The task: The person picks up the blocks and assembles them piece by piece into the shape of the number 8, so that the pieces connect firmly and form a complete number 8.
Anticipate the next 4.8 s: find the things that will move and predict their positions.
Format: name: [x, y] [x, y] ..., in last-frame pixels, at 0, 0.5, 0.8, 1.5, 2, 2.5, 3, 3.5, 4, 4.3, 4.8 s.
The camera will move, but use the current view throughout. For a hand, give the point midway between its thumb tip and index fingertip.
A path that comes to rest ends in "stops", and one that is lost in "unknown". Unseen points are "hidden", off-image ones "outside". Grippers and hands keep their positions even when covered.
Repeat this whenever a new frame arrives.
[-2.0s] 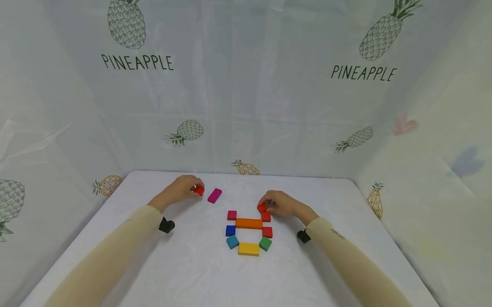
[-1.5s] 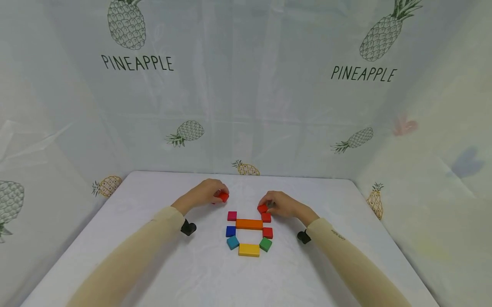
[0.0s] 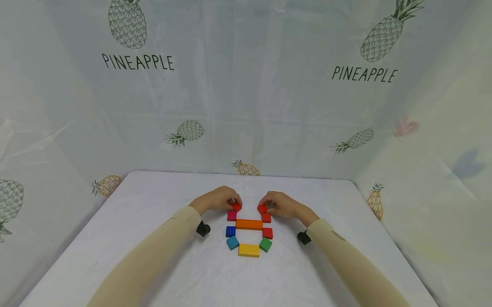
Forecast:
left hand: [239, 211] [239, 211] [238, 211] [238, 211] [238, 211] [239, 210] [239, 210] [233, 203] [221, 194] stops

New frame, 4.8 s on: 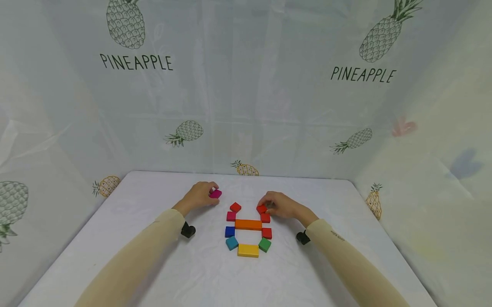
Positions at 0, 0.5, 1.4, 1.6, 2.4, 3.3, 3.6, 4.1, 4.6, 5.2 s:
magenta rectangular block: [215, 194] [218, 195] [231, 193] [237, 194] [250, 200] [250, 204] stops
left hand: [218, 198] [218, 198] [233, 197] [240, 197] [253, 202] [253, 207] stops

